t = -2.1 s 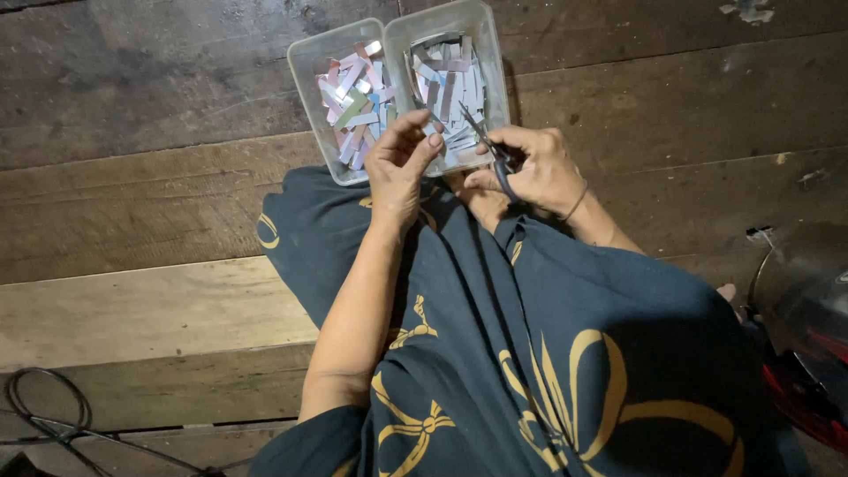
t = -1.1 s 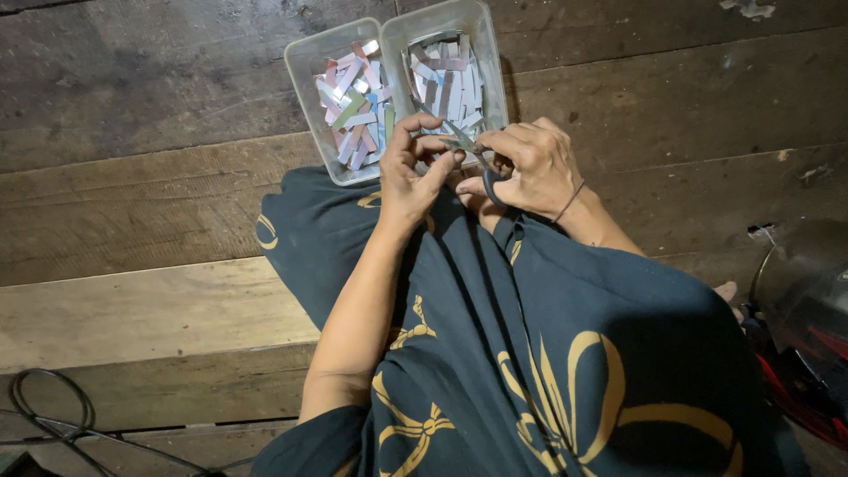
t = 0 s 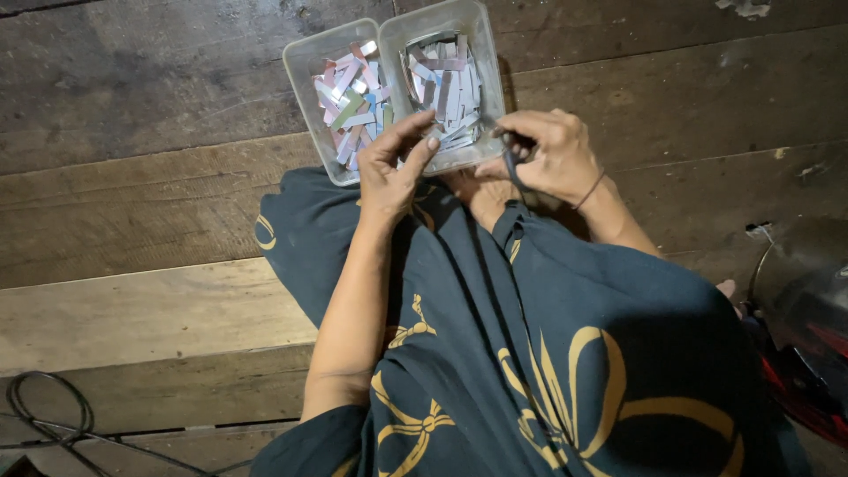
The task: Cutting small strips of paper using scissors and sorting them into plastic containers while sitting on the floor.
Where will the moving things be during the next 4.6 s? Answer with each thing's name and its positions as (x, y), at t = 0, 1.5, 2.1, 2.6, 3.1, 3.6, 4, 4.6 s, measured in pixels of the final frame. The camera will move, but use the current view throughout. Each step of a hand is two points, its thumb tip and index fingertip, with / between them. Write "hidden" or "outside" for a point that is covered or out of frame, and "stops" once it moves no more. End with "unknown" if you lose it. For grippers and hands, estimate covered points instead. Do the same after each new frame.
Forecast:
black-handled scissors: (505, 143) (495, 144) (673, 198) outside (682, 80) (580, 89) (573, 89) (573, 112)
clear plastic tub of mostly grey strips: (444, 85) (444, 85) (444, 85) (444, 85) (444, 85) (445, 88) (469, 134) (481, 125)
left hand: (439, 140)/(432, 114) (408, 136)/(398, 123) (322, 255)/(297, 230) (405, 436)/(366, 405) (444, 282)/(430, 232) (469, 151)/(467, 130) (500, 200)/(508, 175) (462, 141)/(467, 135)
right hand: (478, 170)/(497, 138) (484, 173)/(490, 141) (626, 204)/(650, 175) outside (622, 90)/(639, 66) (544, 90)/(565, 61) (535, 100)/(560, 71) (540, 131)/(563, 99)

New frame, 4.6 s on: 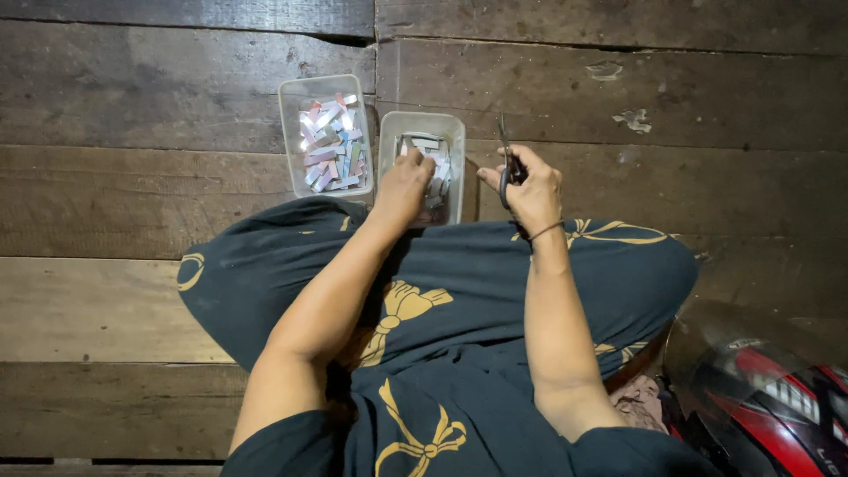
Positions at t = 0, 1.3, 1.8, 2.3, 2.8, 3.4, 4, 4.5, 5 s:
black-handled scissors: (507, 160) (475, 176) (496, 165) (518, 164) (510, 188) (470, 201) (468, 204) (467, 203) (477, 202)
clear plastic tub of colourful strips: (327, 136) (327, 136) (327, 136) (330, 141) (358, 154) stops
blue and grey paper strip: hidden (401, 186) (409, 178) (415, 185) (422, 192) (454, 194) stops
left hand: (422, 178)/(426, 173) (398, 192)/(398, 177) (412, 187)/(405, 168) (378, 193)/(373, 186) (423, 196)/(422, 186) (455, 193)/(455, 189) (452, 195)/(454, 190) (453, 196)/(453, 194) (452, 199)/(441, 172)
right hand: (481, 171)/(500, 150) (466, 178)/(469, 163) (469, 177)/(486, 153) (490, 167)/(510, 147) (480, 193)/(497, 163) (456, 222)/(471, 199) stops

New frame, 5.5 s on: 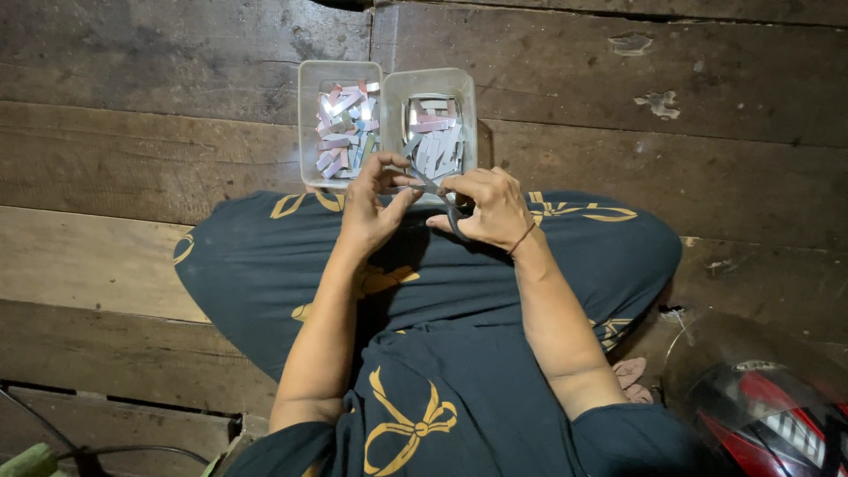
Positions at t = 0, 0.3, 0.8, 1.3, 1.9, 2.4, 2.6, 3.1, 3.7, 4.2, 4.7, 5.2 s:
black-handled scissors: (443, 195) (442, 196) (450, 190) (447, 194) (440, 191) (427, 190) (425, 192) (425, 192) (425, 193) (427, 194) (427, 190) (428, 184)
blue and grey paper strip: (419, 183) (418, 183) (411, 174) (413, 173) (412, 172) (399, 168) (400, 169) (400, 170) (398, 171) (400, 171) (398, 171) (389, 171)
left hand: (414, 189)/(407, 162) (413, 190)/(407, 167) (412, 173)/(376, 146) (406, 167)/(391, 161) (401, 165)/(389, 158) (409, 174)/(382, 155) (409, 175)/(382, 154) (409, 179)/(382, 157) (408, 177)/(380, 159) (411, 181)/(382, 160) (410, 178)/(380, 157) (406, 173)/(371, 152)
right hand: (429, 221)/(442, 192) (430, 221)/(443, 195) (431, 214)/(439, 193) (427, 215)/(437, 199) (422, 208)/(430, 197) (406, 213)/(423, 193) (404, 219)/(422, 193) (402, 221)/(422, 195) (403, 221)/(425, 193) (404, 223)/(426, 192) (406, 212)/(424, 194) (408, 204)/(426, 182)

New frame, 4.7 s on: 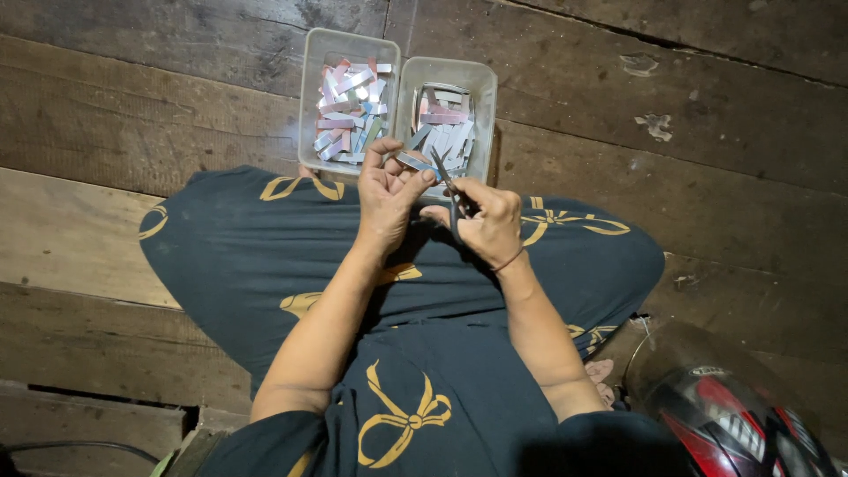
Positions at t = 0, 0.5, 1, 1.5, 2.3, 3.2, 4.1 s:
left hand: (429, 171)/(398, 146) (428, 166)/(394, 140) (426, 172)/(396, 140) (426, 173)/(397, 143) (425, 173)/(390, 141) (427, 176)/(417, 150) (428, 183)/(413, 157)
right hand: (425, 207)/(446, 191) (427, 199)/(449, 178) (420, 216)/(447, 187) (419, 220)/(446, 191) (448, 207)/(446, 188) (424, 214)/(452, 186) (427, 215)/(453, 188)

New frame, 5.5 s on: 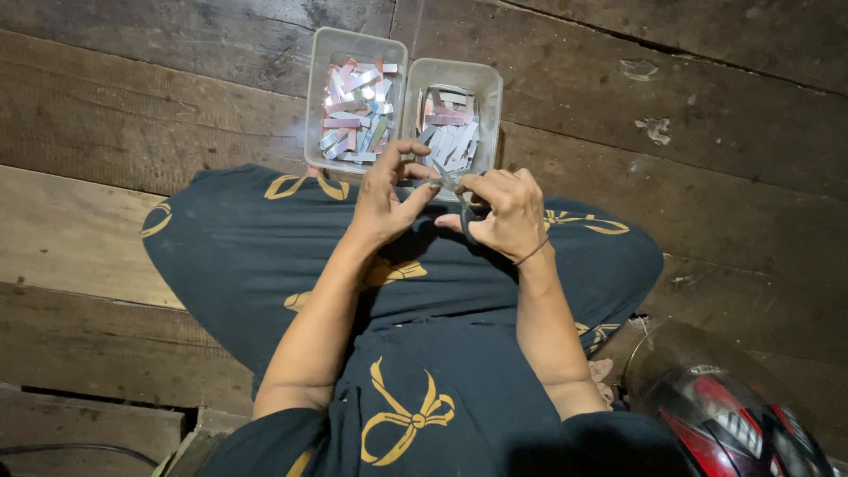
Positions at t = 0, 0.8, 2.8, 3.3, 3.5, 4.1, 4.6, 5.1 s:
black-handled scissors: (458, 192) (456, 196) outside outside outside (507, 138) (488, 158) (488, 162)
right hand: (437, 221)/(462, 192) (436, 224)/(459, 196) (518, 11)/outside outside outside (487, 157)/(500, 134) (470, 177)/(487, 153) (469, 179)/(490, 155)

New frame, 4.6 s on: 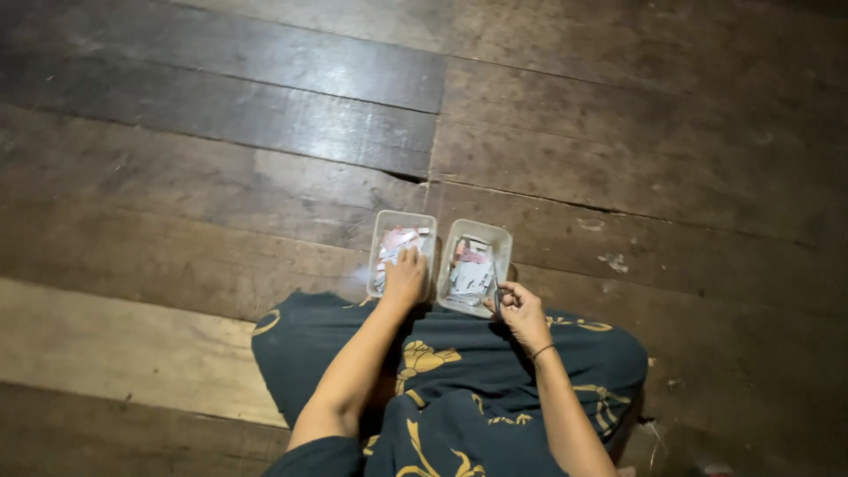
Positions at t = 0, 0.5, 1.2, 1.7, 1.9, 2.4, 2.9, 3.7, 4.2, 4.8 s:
black-handled scissors: (498, 290) (498, 293) (494, 293) (475, 298) (459, 302) (486, 298) (497, 298) (480, 311) stops
pale white paper strip: hidden hidden hidden (418, 268) (425, 273) (466, 287) (472, 288) (470, 298) stops
left hand: (421, 269)/(425, 260) (419, 272)/(420, 276) (420, 267)/(427, 249) (404, 259)/(393, 248) (414, 266)/(399, 253) (467, 291)/(459, 278) (473, 298)/(468, 282) (467, 299)/(468, 296) stops
right hand: (487, 304)/(497, 287) (486, 305)/(499, 288) (483, 307)/(494, 290) (468, 311)/(473, 287) (459, 317)/(460, 296) (470, 306)/(484, 284) (477, 300)/(494, 286) (467, 331)/(482, 305) stops

